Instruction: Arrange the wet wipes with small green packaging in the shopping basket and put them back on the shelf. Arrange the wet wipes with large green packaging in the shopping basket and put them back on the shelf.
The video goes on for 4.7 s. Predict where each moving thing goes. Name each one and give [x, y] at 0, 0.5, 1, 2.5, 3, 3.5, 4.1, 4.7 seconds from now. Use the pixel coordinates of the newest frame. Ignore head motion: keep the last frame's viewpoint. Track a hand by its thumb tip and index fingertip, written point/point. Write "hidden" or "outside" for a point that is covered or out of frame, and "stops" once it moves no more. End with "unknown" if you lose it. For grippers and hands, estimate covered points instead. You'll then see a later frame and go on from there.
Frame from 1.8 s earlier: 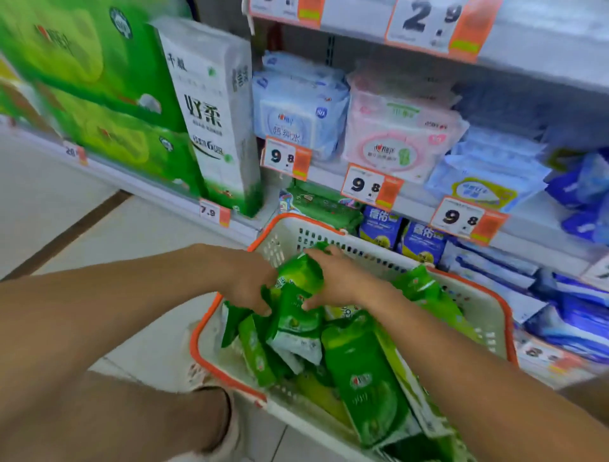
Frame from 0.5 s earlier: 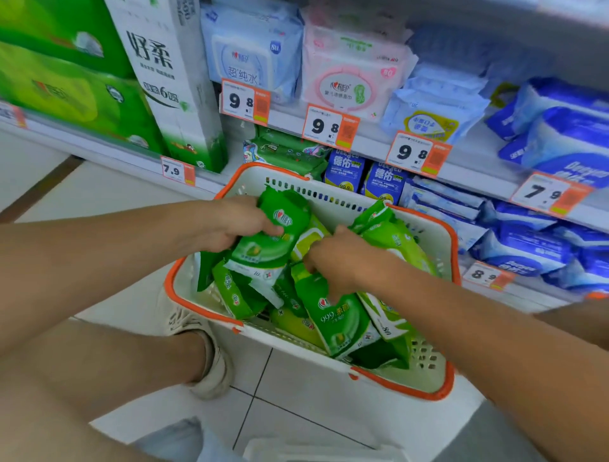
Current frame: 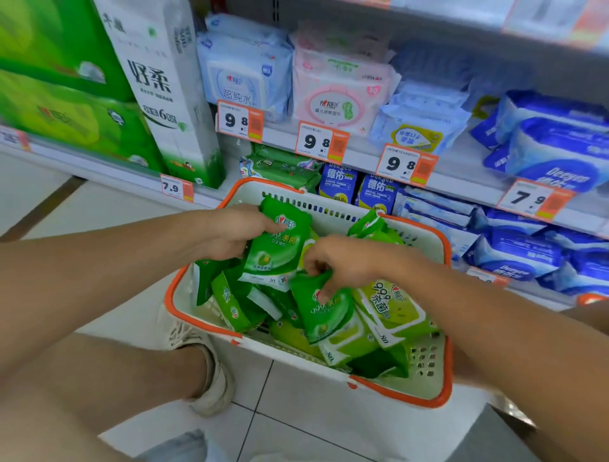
small dark green wipes pack: [323, 305] [341, 126] outside outside hidden hidden outside outside
small dark green wipes pack: [277, 244] [293, 122] outside hidden hidden hidden hidden hidden
large lime green wipes pack: [392, 293] [392, 293] hidden hidden [389, 289] [388, 271] [470, 28] outside
left hand: [288, 232]/[293, 232] [338, 103]/[352, 100] outside outside [382, 236]/[357, 220] [405, 264]/[376, 242] outside/[411, 15] outside
right hand: [320, 306]/[319, 282] [348, 100]/[371, 56] outside outside [380, 224]/[396, 227] [402, 287]/[405, 243] [524, 66]/[497, 56] outside

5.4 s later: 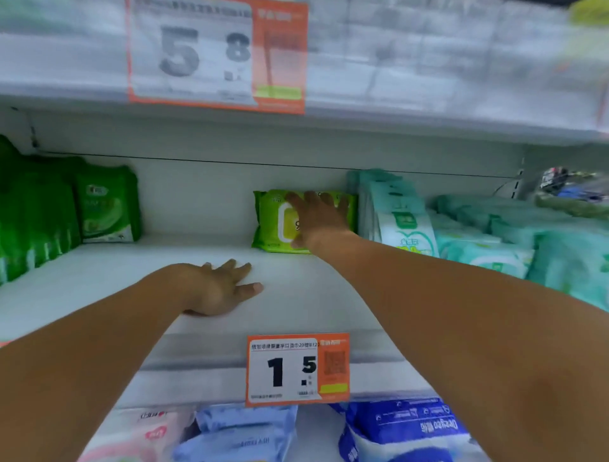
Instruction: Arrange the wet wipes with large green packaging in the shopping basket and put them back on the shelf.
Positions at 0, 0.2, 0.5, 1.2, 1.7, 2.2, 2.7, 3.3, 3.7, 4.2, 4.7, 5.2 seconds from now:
large lime green wipes pack: hidden hidden hidden hidden hidden hidden outside outside hidden hidden [305, 252] [313, 238]
narrow teal wipes pack: [402, 219] [402, 219] [402, 219] [405, 236] [393, 235] [393, 235] [396, 233] [400, 230] stops
left hand: [256, 285]/[250, 261] [252, 287]/[251, 265] [255, 288]/[247, 270] [351, 293]/[333, 251] [395, 290]/[396, 235] [382, 273]/[379, 243] outside outside outside [171, 359]/[173, 274] [279, 256]/[268, 239] [281, 238]/[256, 234]
right hand: [293, 244]/[289, 196] [292, 241]/[289, 193] [313, 247]/[300, 198] [432, 268]/[383, 245] [395, 269]/[414, 198] [407, 271]/[421, 197] outside outside outside [368, 402]/[371, 219] [300, 267]/[305, 218] [310, 254]/[315, 202]

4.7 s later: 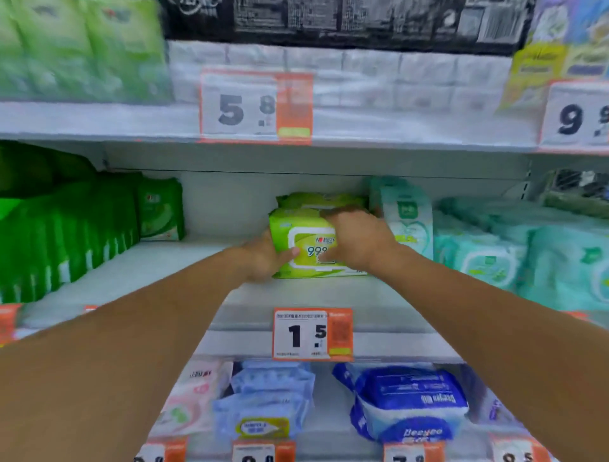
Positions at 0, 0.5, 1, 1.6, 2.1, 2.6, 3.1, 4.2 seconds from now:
large lime green wipes pack: [317, 244] [325, 234] [222, 460] stops
large lime green wipes pack: outside outside outside outside outside [259, 263] [318, 252] hidden
left hand: [298, 250]/[289, 237] [300, 236]/[279, 233] outside outside outside [247, 263]/[246, 235] [303, 254]/[298, 242] outside
right hand: [315, 259]/[320, 219] [324, 249]/[329, 205] outside outside outside [295, 268]/[309, 196] [334, 253]/[336, 231] outside

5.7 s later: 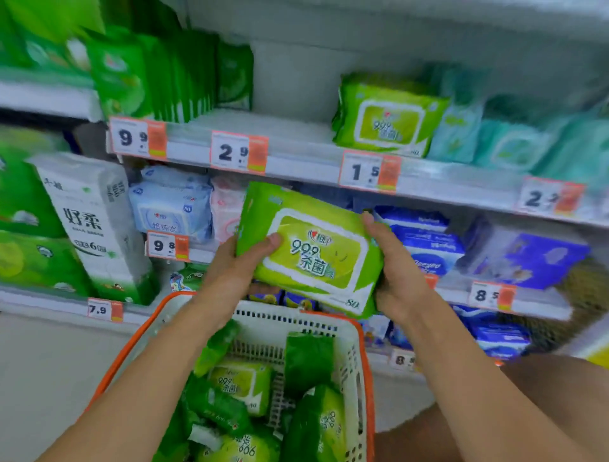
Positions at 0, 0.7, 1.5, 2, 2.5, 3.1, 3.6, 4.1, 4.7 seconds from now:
large lime green wipes pack: [310, 250] [400, 100] [392, 124] hidden hidden hidden hidden hidden [407, 125]
large lime green wipes pack: [317, 426] [317, 426] [317, 426] [317, 426] [297, 460] [296, 443] [306, 424] [237, 322] [245, 247]
left hand: [278, 243]/[272, 232] [391, 116]/[370, 99] [372, 96]/[369, 80] [232, 430]/[228, 426] [239, 429]/[238, 417] [312, 460]/[285, 399] [303, 445]/[287, 411] [212, 282]/[228, 295] [203, 205]/[235, 223]
right hand: [356, 225]/[333, 227] [438, 52]/[440, 54] [400, 99]/[399, 95] [289, 432]/[297, 394] outside/[286, 422] [280, 423]/[278, 410] [298, 378]/[310, 385] [276, 294]/[267, 303] [292, 201]/[290, 202]

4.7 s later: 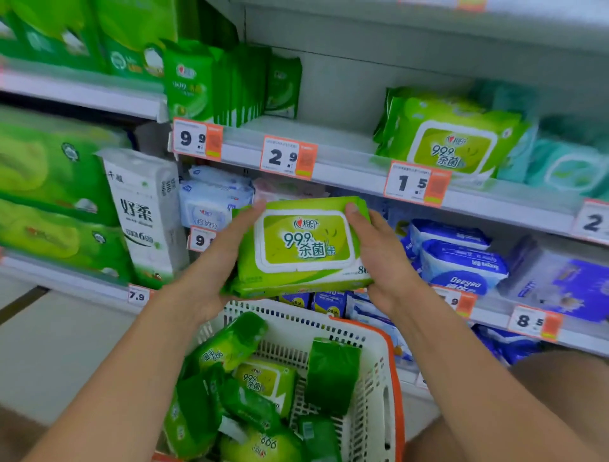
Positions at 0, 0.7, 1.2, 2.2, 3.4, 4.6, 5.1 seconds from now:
large lime green wipes pack: [302, 247] [331, 114] [342, 113] [332, 74] stops
large lime green wipes pack: [262, 446] hidden hidden hidden [323, 434] [333, 97] [335, 99]
left hand: [267, 203]/[286, 224] [320, 126]/[299, 106] [306, 147]/[297, 147] [274, 188]/[271, 179] [262, 362]/[249, 353] [323, 59]/[301, 43] [305, 139]/[292, 139]
right hand: [344, 206]/[339, 207] [337, 133]/[353, 106] [330, 124]/[327, 79] [319, 166]/[320, 162] [332, 443]/[331, 412] [351, 117]/[343, 78] unknown

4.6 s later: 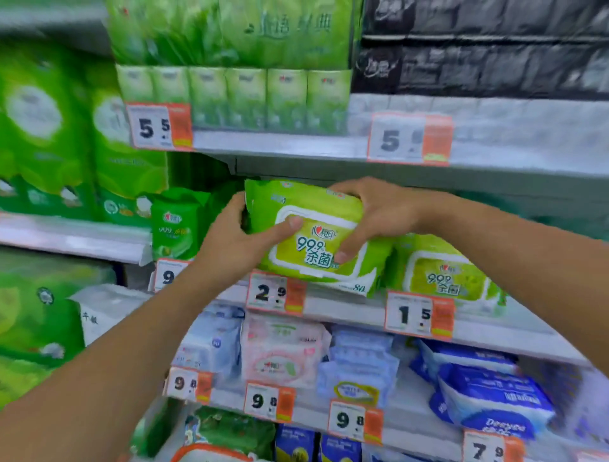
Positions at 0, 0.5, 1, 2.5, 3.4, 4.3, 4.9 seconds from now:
large lime green wipes pack: [318, 235] [320, 228] [322, 222] [322, 222] [322, 222] hidden hidden
large lime green wipes pack: hidden hidden outside [323, 376] [329, 242] hidden hidden
left hand: [302, 220]/[281, 198] [293, 276]/[281, 266] [259, 317]/[252, 288] [302, 328]/[286, 300] [302, 248]/[278, 227] outside outside

